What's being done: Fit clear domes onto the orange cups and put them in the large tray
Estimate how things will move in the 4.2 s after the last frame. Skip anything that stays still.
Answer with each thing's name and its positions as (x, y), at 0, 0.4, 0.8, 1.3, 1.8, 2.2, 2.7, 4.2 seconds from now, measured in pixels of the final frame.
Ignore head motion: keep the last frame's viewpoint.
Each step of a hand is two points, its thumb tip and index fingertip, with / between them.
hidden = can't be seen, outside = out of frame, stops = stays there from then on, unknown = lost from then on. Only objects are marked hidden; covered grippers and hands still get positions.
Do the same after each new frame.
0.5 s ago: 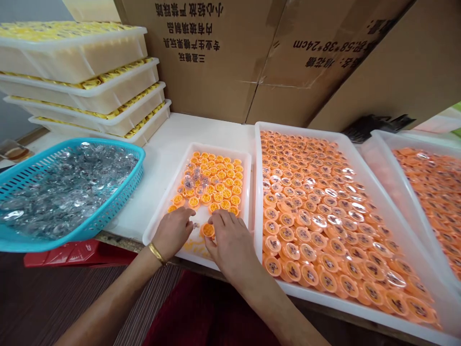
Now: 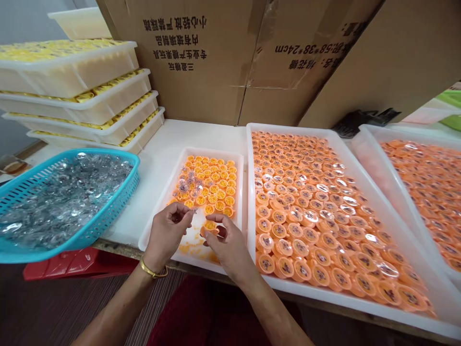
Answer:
clear plastic dome: (194, 210) (192, 213) (202, 216) (211, 216) (192, 208) (207, 216) (216, 222) (213, 221)
left hand: (194, 211)/(191, 216) (193, 208)/(192, 214) (203, 217)/(206, 218) (211, 213)/(207, 211) (192, 209)/(196, 201) (204, 215)/(203, 207) (218, 220)/(212, 215) (211, 225)/(211, 225)
right hand: (203, 228)/(206, 219) (206, 226)/(208, 214) (209, 231)/(207, 215) (210, 233)/(206, 218) (212, 230)/(212, 213) (212, 227)/(214, 213) (214, 224)/(212, 217) (214, 224)/(214, 216)

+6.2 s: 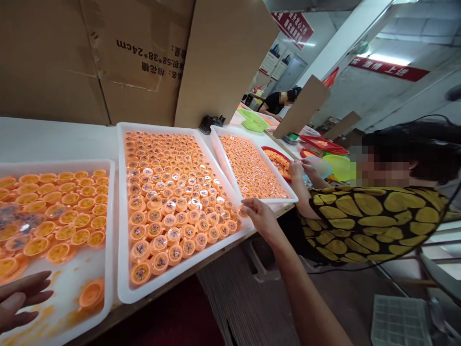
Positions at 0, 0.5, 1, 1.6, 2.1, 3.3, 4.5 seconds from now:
orange cup: (243, 211) (237, 217) (231, 224) stops
clear plastic dome: (243, 210) (237, 216) (231, 222) stops
orange cup: (59, 253) (59, 253) (59, 253) (43, 273) (32, 282) (26, 278) (17, 280)
right hand: (243, 205)/(241, 201) (242, 218)/(237, 220) unknown

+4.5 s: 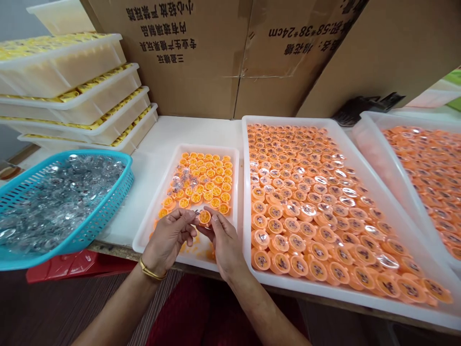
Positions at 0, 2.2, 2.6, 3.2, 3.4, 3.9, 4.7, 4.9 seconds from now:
orange cup: (204, 218) (424, 257) (427, 268) (431, 272) (433, 273) (439, 278) stops
clear plastic dome: (197, 213) (423, 253) (427, 264) (432, 269) (434, 270) (440, 276) stops
right hand: (213, 214)/(205, 207) (440, 253)/(420, 246) (449, 263)/(429, 261) (429, 268)/(421, 266) (419, 258)/(410, 246) (241, 228)/(231, 216) (208, 219)/(201, 216) (206, 219)/(202, 215)

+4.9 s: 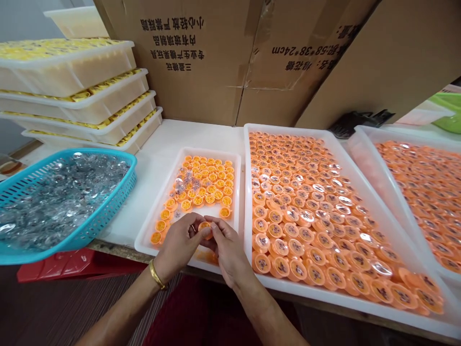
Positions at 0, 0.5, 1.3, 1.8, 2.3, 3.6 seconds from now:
clear plastic dome: hidden hidden (192, 177) hidden hidden (200, 217)
left hand: (207, 224)/(208, 224) (186, 214)/(190, 213) (192, 186)/(194, 187) (188, 224)/(205, 212) (179, 235)/(195, 217) (197, 216)/(200, 212)

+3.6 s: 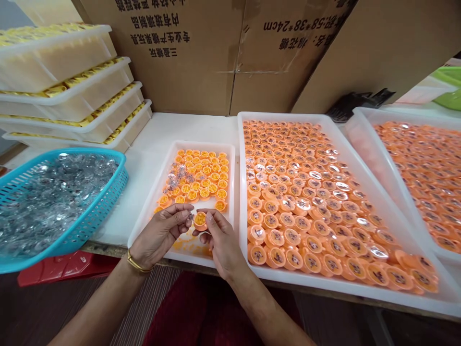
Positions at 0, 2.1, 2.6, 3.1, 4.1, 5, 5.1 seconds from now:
orange cup: (200, 220) (213, 228) (371, 223) (378, 239) hidden hidden hidden
clear plastic dome: (192, 212) (213, 225) (372, 221) (379, 236) hidden hidden hidden
orange cup: (220, 205) (220, 205) (220, 205) (220, 205) (221, 206) (199, 220) (198, 221)
right hand: (206, 212)/(199, 215) (217, 221)/(209, 212) (377, 227)/(355, 212) (388, 245)/(368, 243) (243, 223)/(234, 216) (204, 217)/(200, 215) (204, 216)/(201, 214)

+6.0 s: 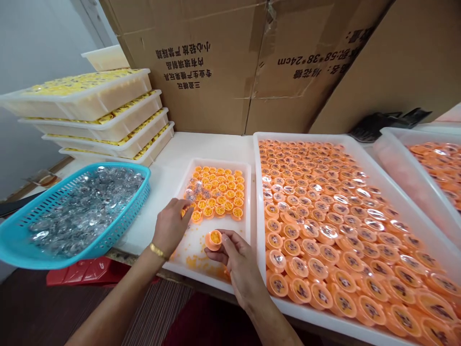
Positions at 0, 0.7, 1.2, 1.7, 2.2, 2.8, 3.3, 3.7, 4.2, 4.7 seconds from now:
orange cup: (214, 239) (214, 237) (216, 235) (216, 235) (218, 234) (219, 236) (215, 231) (218, 234) stops
clear plastic dome: (187, 205) (197, 212) (201, 221) (203, 224) (218, 232) (220, 234) (216, 231) (219, 233) stops
left hand: (192, 210)/(193, 209) (199, 210)/(198, 213) (199, 221)/(201, 218) (198, 224)/(202, 221) (219, 228)/(215, 227) (220, 229)/(217, 229) (219, 232)/(216, 226) (219, 235)/(218, 229) (220, 238)/(216, 225) (219, 235)/(216, 230)
right hand: (223, 232)/(217, 233) (220, 233)/(216, 231) (223, 233)/(218, 229) (225, 233)/(218, 228) (227, 233)/(219, 227) (227, 231)/(219, 228) (221, 233)/(220, 230) (220, 235)/(222, 229) (222, 235)/(224, 228) (223, 234)/(226, 226)

